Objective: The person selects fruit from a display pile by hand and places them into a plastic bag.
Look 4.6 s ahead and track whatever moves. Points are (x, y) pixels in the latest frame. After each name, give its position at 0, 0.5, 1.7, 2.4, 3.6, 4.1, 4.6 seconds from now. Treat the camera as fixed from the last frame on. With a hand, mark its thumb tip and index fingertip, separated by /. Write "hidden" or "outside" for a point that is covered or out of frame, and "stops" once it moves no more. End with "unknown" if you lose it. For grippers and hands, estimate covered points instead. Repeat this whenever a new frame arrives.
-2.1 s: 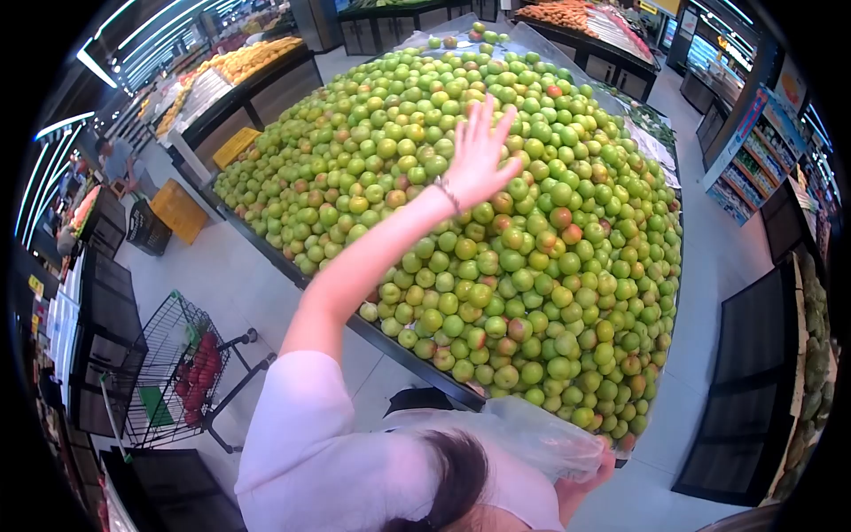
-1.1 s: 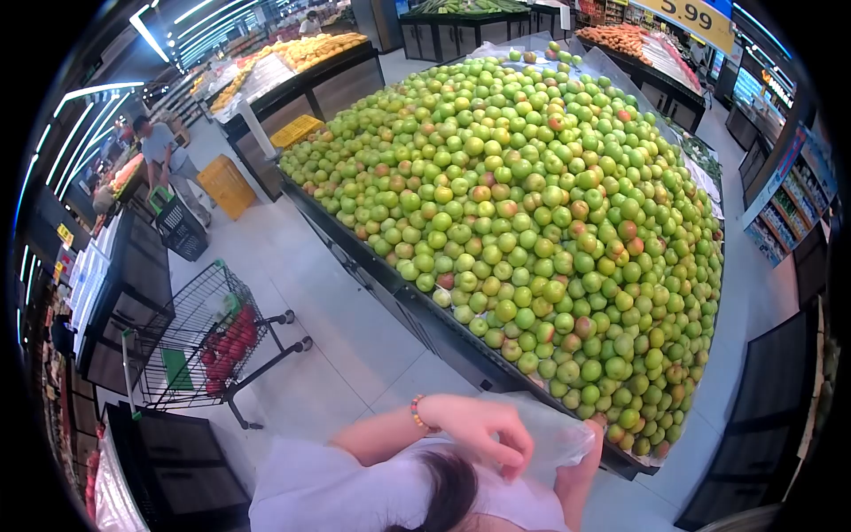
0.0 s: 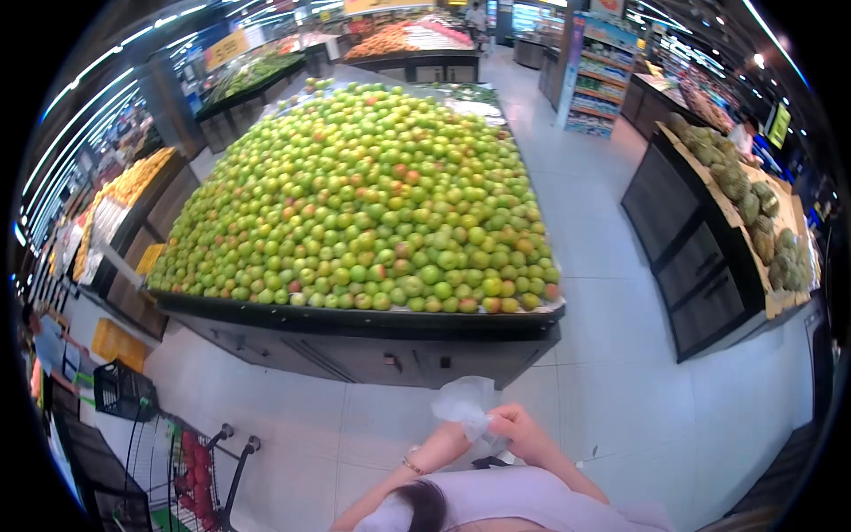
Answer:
clear plastic bag: (467, 410) (629, 421) (642, 281) (643, 229) (566, 154) (552, 137) (568, 150)
left hand: (477, 432)/(481, 426) (619, 437)/(621, 434) (641, 292)/(635, 293) (641, 237)/(635, 240) (520, 167)/(510, 161) (515, 155)/(506, 152) (566, 168)/(558, 170)
right hand: (489, 422)/(476, 426) (664, 409)/(655, 415) (664, 255)/(657, 260) (659, 199)/(655, 205) (560, 128)/(557, 135) (540, 119)/(539, 125) (558, 124)/(563, 132)

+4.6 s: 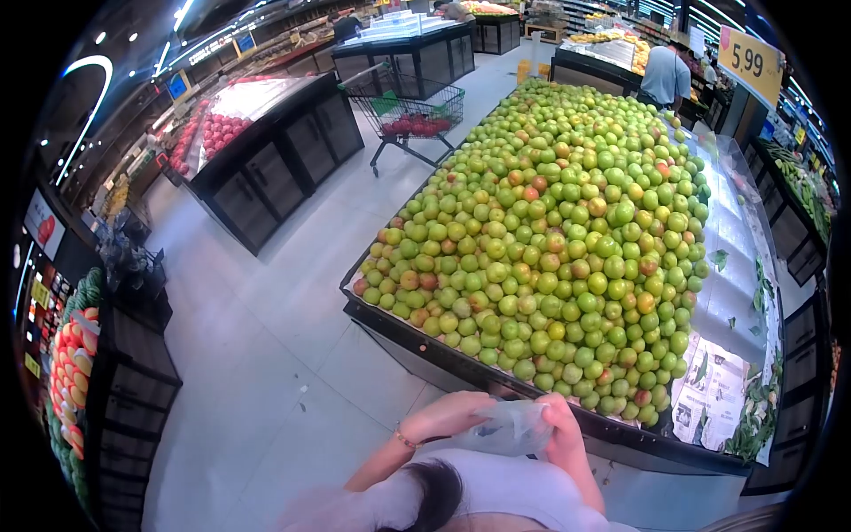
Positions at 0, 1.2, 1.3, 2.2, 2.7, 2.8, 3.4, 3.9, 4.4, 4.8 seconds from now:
clear plastic bag: (505, 428) (337, 367) (337, 366) (372, 366) (349, 375) (344, 371) (328, 363) (347, 365) (360, 365) (349, 372)
green plum: hidden (334, 383) (338, 379) (356, 384) (366, 386) (365, 387) hidden hidden hidden hidden
reddish green plum: hidden (543, 245) (548, 243) (383, 381) hidden hidden hidden hidden hidden hidden
green plum: hidden hidden hidden hidden hidden (487, 309) (493, 268) (449, 301) hidden hidden
left hand: (488, 423)/(496, 410) (302, 360)/(301, 354) (299, 360)/(298, 352) (346, 363)/(350, 357) (318, 344)/(317, 347) (311, 342)/(311, 345) (301, 338)/(301, 343) (314, 341)/(315, 343) (311, 339)/(315, 340) (308, 347)/(310, 348)
right hand: (550, 410)/(534, 420) (537, 270)/(550, 246) (549, 256)/(560, 232) (372, 387)/(382, 384) (391, 399)/(395, 381) (393, 387)/(393, 371) (486, 280)/(494, 261) (433, 309)/(436, 288) (402, 371)/(403, 353) (541, 270)/(536, 244)

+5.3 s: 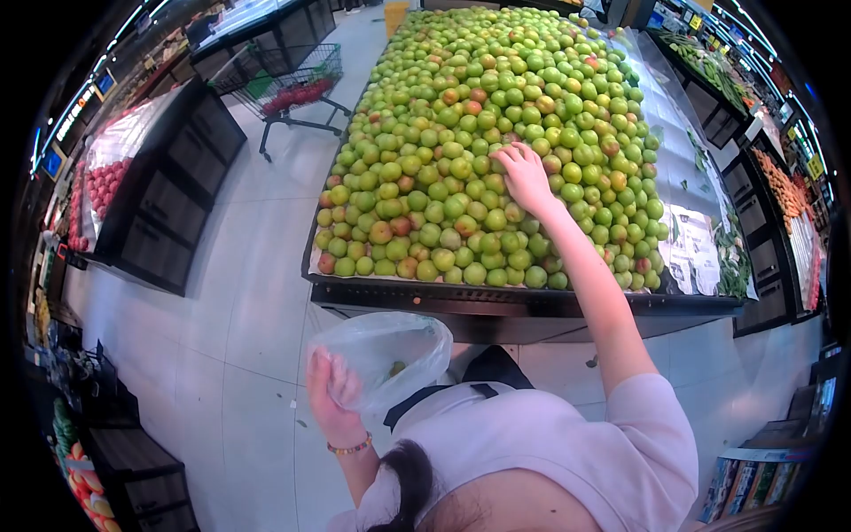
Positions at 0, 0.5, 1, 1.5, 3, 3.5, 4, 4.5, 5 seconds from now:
clear plastic bag: (386, 360) (395, 358) (408, 365) (393, 361) (407, 362) (402, 353) (398, 363) (410, 349) (425, 350)
green plum: (500, 162) (508, 154) (426, 359) (411, 361) hidden hidden hidden hidden hidden
green plum: hidden hidden hidden hidden hidden hidden (590, 151) (628, 140) (423, 357)
left hand: (321, 360)/(324, 360) (335, 348)/(339, 353) (368, 361)/(370, 358) (325, 372)/(333, 363) (350, 359)/(365, 350) (323, 356)/(334, 340) (325, 362)/(336, 363) (335, 346)/(344, 352) (372, 343)/(386, 346)
right hand: (512, 172)/(499, 153) (517, 158)/(512, 144) (422, 347)/(409, 365) (440, 327)/(421, 321) (412, 377)/(404, 374) (563, 168)/(558, 154) (583, 158)/(594, 139) (647, 154)/(633, 120) (430, 368)/(412, 353)

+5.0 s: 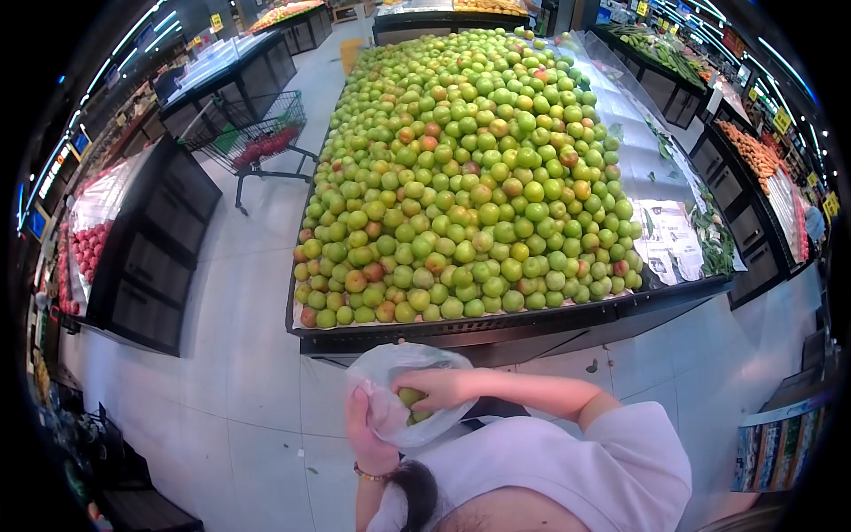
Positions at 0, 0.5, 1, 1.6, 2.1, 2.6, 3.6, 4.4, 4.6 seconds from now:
clear plastic bag: (406, 392) (387, 389) (387, 394) (405, 381) (413, 384) (406, 384) (418, 358) (431, 387) (440, 376)
green plum: hidden hidden (514, 119) (467, 286) (437, 377) hidden hidden hidden hidden
green plum: hidden hidden hidden hidden hidden hidden (508, 94) (434, 383) hidden
left hand: (355, 392)/(368, 393) (332, 394)/(341, 405) (330, 399)/(338, 411) (348, 381)/(356, 390) (355, 382)/(366, 394) (347, 396)/(358, 402) (357, 371)/(366, 375) (379, 380)/(389, 387) (388, 371)/(397, 377)
right hand: (419, 406)/(400, 394) (516, 130)/(515, 104) (508, 127)/(513, 107) (481, 285)/(455, 285) (441, 389)/(431, 372) (496, 150)/(494, 128) (525, 99)/(507, 102) (439, 379)/(437, 373) (446, 369)/(439, 368)

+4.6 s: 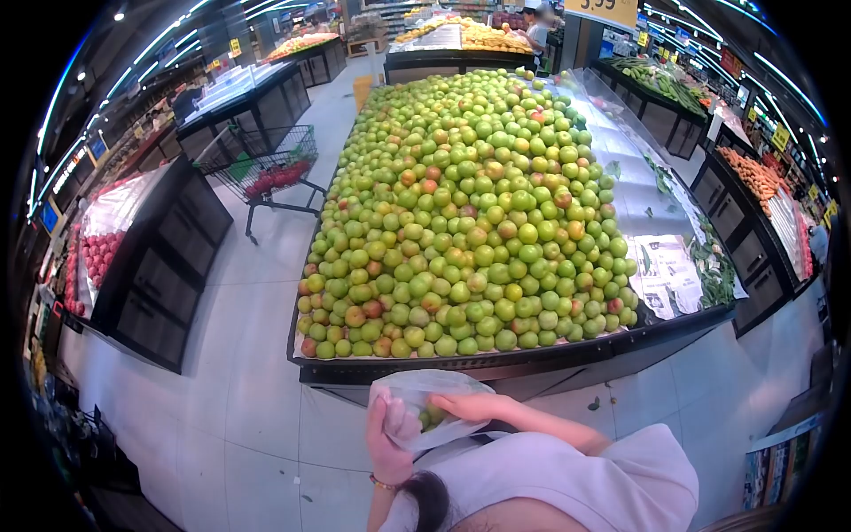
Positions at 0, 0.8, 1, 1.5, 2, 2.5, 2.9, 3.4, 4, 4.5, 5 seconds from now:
clear plastic bag: (425, 407) (445, 386) (444, 388) (430, 399) (421, 403) (398, 407) (395, 393) (397, 416) (394, 438) (474, 460) (525, 511)
green plum: (505, 201) (505, 201) (527, 192) (518, 231) (423, 412) hidden hidden hidden hidden hidden hidden
green plum: hidden hidden hidden hidden hidden hidden (441, 156) (458, 177) (488, 216) (572, 391) (515, 500)
green plum: hidden hidden hidden hidden hidden hidden hidden (434, 186) (480, 190) (561, 369) (503, 494)
left hand: (377, 399)/(385, 406) (388, 380)/(397, 385) (386, 382)/(396, 387) (380, 398)/(387, 403) (379, 399)/(385, 405) (351, 415)/(360, 404) (347, 410)/(356, 401) (344, 427)/(353, 418) (345, 443)/(354, 438) (427, 458)/(431, 463) (497, 505)/(498, 509)
right hand: (437, 403)/(432, 403) (522, 213)/(528, 188) (515, 206)/(522, 179) (524, 230)/(513, 221) (432, 418)/(423, 406) (441, 164)/(445, 138) (439, 166)/(440, 147) (435, 194)/(436, 172) (491, 190)/(483, 177) (574, 348)/(550, 366) (501, 485)/(498, 502)

